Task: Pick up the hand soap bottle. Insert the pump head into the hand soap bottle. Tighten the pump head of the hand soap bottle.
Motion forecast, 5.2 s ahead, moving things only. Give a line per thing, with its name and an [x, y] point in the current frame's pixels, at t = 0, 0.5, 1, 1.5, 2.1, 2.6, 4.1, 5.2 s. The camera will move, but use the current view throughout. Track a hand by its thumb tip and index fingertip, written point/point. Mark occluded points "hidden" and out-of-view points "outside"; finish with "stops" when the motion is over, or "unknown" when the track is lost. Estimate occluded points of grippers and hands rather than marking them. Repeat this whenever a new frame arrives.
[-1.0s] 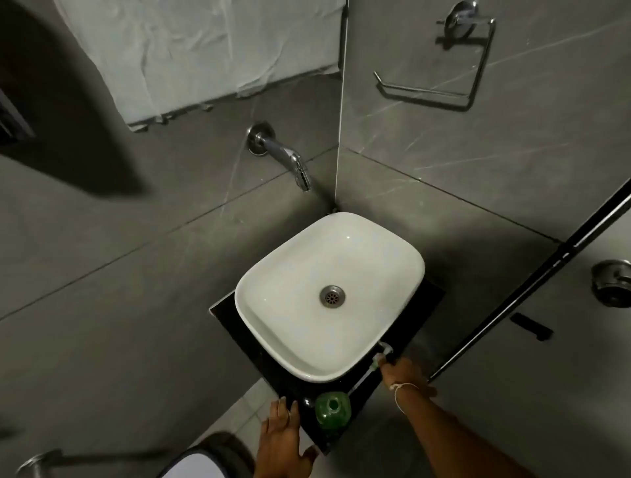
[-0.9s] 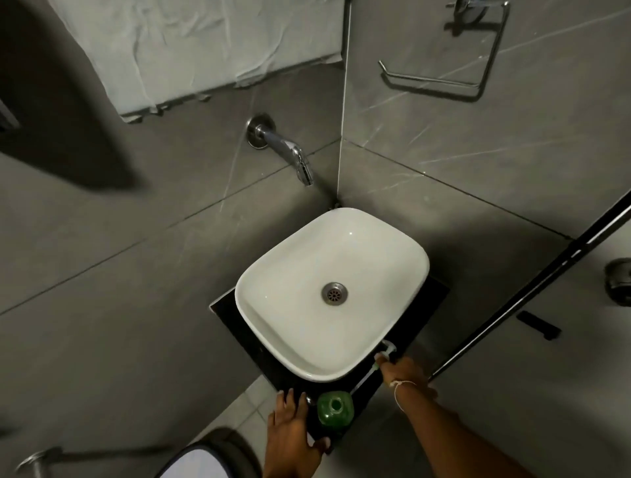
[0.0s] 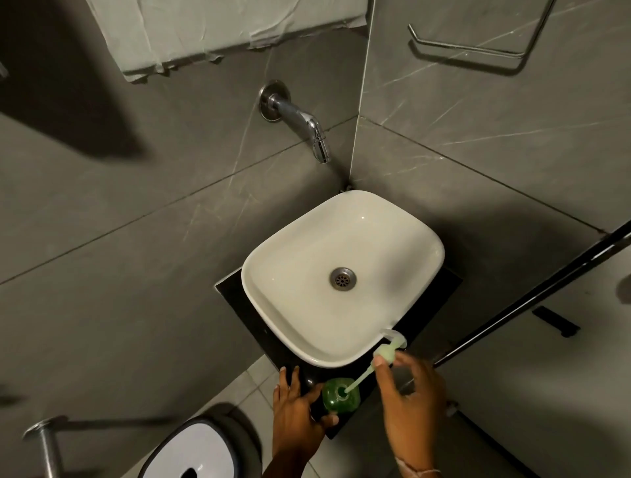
white soap pump head: [385, 352] [341, 389] [343, 387] [346, 390] stops
left hand: [339, 420]/[328, 382] [336, 418]/[325, 384] [331, 417]/[325, 381] [331, 416]/[324, 387] [331, 417]/[324, 389] [330, 416]/[324, 396] [331, 415]/[324, 381] [327, 417]/[324, 385]
right hand: [376, 359]/[385, 360] [334, 406]/[347, 385] [323, 404]/[349, 394] [319, 400]/[346, 386] [324, 403]/[345, 390] [319, 404]/[347, 394] [327, 404]/[345, 391] [332, 410]/[341, 381]

